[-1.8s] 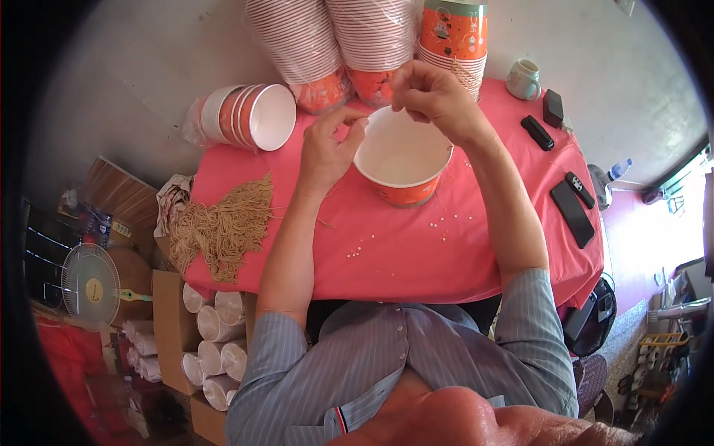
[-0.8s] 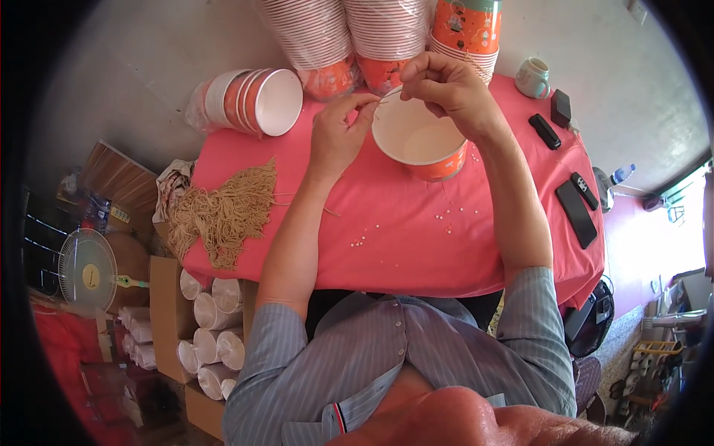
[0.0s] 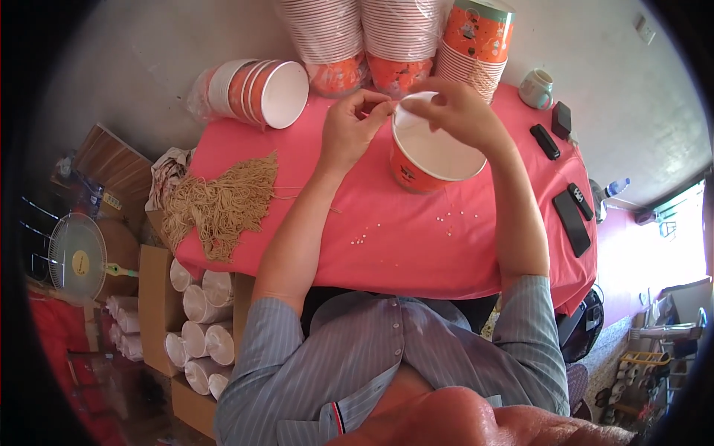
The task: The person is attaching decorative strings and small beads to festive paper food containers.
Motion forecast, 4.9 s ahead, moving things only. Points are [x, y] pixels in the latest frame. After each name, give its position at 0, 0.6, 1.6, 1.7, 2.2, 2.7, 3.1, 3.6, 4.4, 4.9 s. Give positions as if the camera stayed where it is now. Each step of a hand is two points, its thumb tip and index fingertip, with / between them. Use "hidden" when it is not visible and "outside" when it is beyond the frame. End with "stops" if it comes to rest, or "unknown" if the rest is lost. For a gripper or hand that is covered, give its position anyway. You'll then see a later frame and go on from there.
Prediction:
orange paper food container: [435, 145] [431, 153] [435, 153] [440, 155] [408, 140] [373, 145] [370, 134] [402, 73] [404, 72] [507, 22]
tan twine string: [397, 104] [399, 110] [405, 116] [411, 118] [411, 120] [370, 95] hidden hidden hidden hidden
left hand: [388, 106]/[389, 104] [393, 114]/[390, 113] [393, 121]/[400, 119] [394, 128]/[403, 121] [386, 121]/[385, 112] [338, 94]/[342, 93] [334, 109]/[349, 106] [388, 116]/[404, 111] [388, 119]/[398, 126] [384, 131]/[389, 130]
right hand: [409, 102]/[413, 96] [406, 102]/[406, 110] [419, 89]/[417, 105] [422, 88]/[421, 104] [436, 126]/[441, 129] [409, 145]/[396, 102] [401, 102]/[398, 102] [456, 55]/[444, 63] [455, 56]/[447, 62] [600, 14]/outside

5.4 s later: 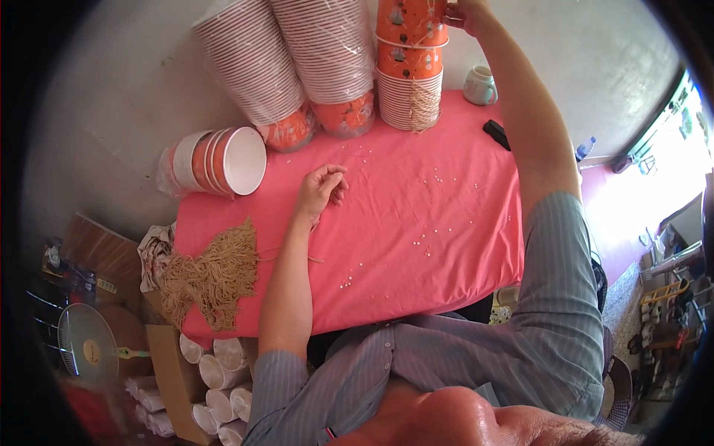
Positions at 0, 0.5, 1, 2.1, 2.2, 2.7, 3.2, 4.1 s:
orange paper food container: [412, 20] [408, 36] [409, 46] stops
orange paper food container: [240, 161] [240, 161] [240, 161] [240, 161] [240, 161] [245, 159] [307, 156] [350, 159]
tan twine string: hidden hidden hidden [296, 237] [296, 237] [296, 237] [296, 237] [316, 226]
left hand: [341, 173]/[347, 171] [340, 173]/[346, 173] [340, 173]/[346, 172] [232, 185]/[224, 184] [235, 184]/[229, 184] [224, 187]/[222, 186] [225, 187]/[223, 187] [299, 235]/[298, 233]
right hand: outside outside/[435, 10] [435, 9]/[434, 19] [277, 189]/[276, 183] [261, 197]/[258, 186] [257, 189]/[263, 186] [330, 187]/[320, 178] [353, 230]/[352, 226]

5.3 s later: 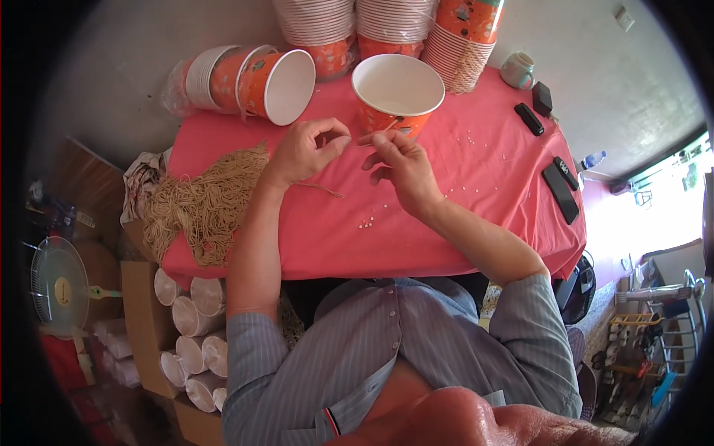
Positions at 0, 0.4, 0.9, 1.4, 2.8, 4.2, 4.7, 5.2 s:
orange paper food container: [397, 94] [397, 94] [369, 93] [369, 91] [364, 91] [371, 95] [381, 94] [369, 90]
tan twine string: [359, 139] [390, 157] [387, 159] [404, 158] [399, 154] [411, 83] [420, 91] [412, 106]
left hand: [348, 142]/[345, 140] [360, 114]/[362, 95] [379, 119]/[373, 110] [377, 116]/[379, 103] [385, 99]/[382, 100] [407, 82]/[406, 89] [413, 101]/[410, 105] [405, 80]/[400, 91]
right hand: [382, 134]/[368, 138] [449, 120]/[437, 132] [409, 130]/[409, 138] [404, 125]/[399, 132] [392, 117]/[388, 125] [429, 68]/[419, 64] [443, 63]/[434, 59] [416, 93]/[416, 88]

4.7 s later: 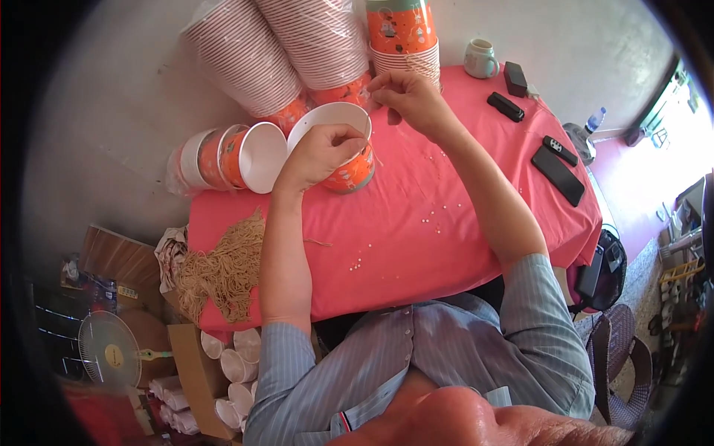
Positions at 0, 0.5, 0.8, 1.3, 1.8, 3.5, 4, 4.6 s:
tan twine string: [371, 128] [369, 145] [368, 145] [367, 141] [370, 138] [370, 142] [361, 138] [373, 137]
left hand: [363, 143]/[364, 146] [350, 125]/[351, 136] [351, 125]/[352, 135] [352, 125]/[354, 134] [355, 129]/[357, 136] [355, 124]/[360, 129] [347, 117]/[353, 125] [354, 134]/[356, 140]
right hand: [378, 95]/[371, 93] [365, 134]/[366, 127] [365, 123]/[366, 117] [366, 119]/[369, 116] [390, 136]/[395, 132] [368, 131]/[367, 132] [368, 130]/[368, 129] [374, 123]/[370, 118]

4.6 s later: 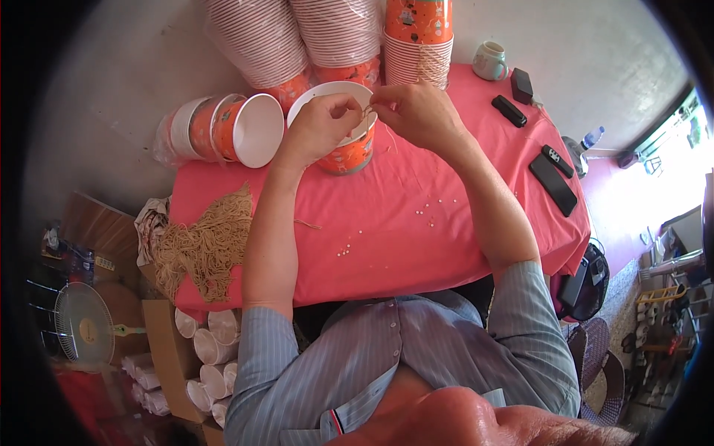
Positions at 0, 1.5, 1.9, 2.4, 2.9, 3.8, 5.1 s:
tan twine string: [377, 120] [385, 134] [386, 139] [390, 139] stops
left hand: [358, 114]/[359, 121] [370, 123]/[370, 123] [374, 126]/[373, 124] [376, 129]/[375, 126] [373, 131]/[372, 129] [377, 134]/[375, 131] [380, 128]/[376, 125]
right hand: [381, 106]/[376, 101] [380, 112]/[380, 116] [382, 115]/[376, 122] [387, 133]/[380, 122] [392, 128]/[386, 125] [386, 133]/[380, 122] [389, 126]/[391, 121]

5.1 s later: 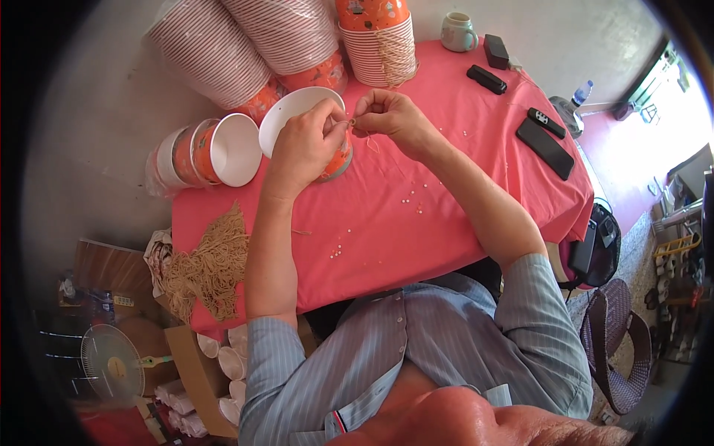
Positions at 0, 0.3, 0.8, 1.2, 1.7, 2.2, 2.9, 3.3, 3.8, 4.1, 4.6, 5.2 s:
tan twine string: [364, 136] [362, 139] [355, 129] [349, 132] [357, 135] [389, 127] [388, 134] [352, 108] [343, 107] [337, 101] [341, 109] [342, 117]
left hand: [346, 125]/[342, 122] [347, 127]/[339, 127] [350, 121]/[350, 123] [342, 116]/[343, 122] [336, 112]/[335, 118] [356, 126]/[355, 115] [350, 131]/[344, 126] [332, 137]/[326, 139] [339, 136]/[332, 139] [340, 137]/[337, 129] [342, 138]/[339, 134] [354, 141]/[346, 133]
right hand: [357, 120]/[358, 115] [354, 125]/[356, 118] [351, 132]/[352, 124] [352, 129]/[353, 122] [356, 128]/[355, 121] [374, 120]/[369, 115] [368, 118]/[367, 112] [367, 78]/[368, 78] [348, 57]/[353, 55] [337, 54]/[340, 47] [341, 59]/[341, 53] [339, 62]/[336, 58]

